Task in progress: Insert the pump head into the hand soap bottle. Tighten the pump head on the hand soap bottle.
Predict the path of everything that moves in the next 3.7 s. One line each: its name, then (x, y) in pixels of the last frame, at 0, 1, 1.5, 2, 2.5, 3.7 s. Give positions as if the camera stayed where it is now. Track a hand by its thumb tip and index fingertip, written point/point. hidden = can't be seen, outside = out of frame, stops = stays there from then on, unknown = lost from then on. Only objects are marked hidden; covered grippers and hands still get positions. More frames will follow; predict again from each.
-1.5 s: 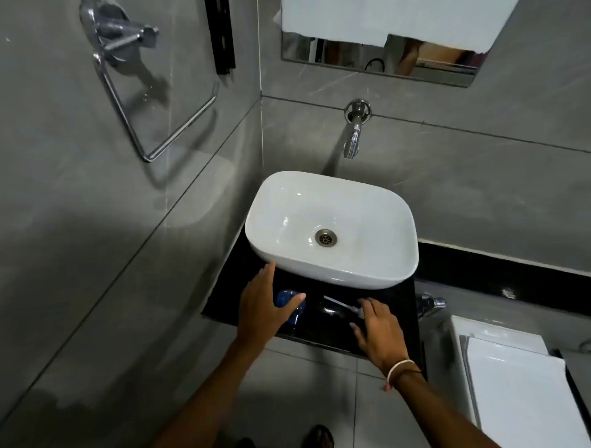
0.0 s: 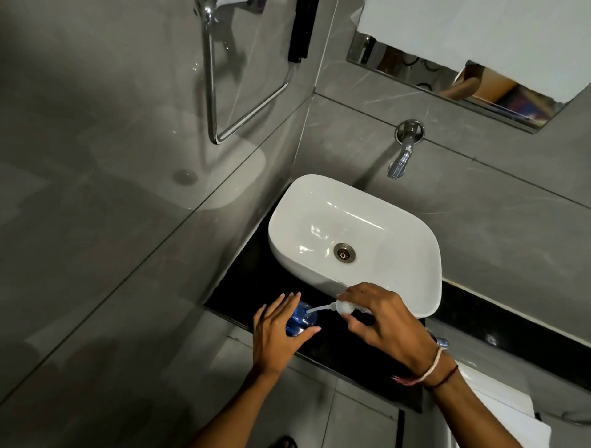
white pump head with tube: (343, 307) (307, 307) stops
right hand: (341, 311)/(334, 302) (307, 326)/(315, 310) (305, 329)/(311, 298) (297, 317)/(306, 303) (299, 314)/(302, 301) (305, 320)/(298, 303)

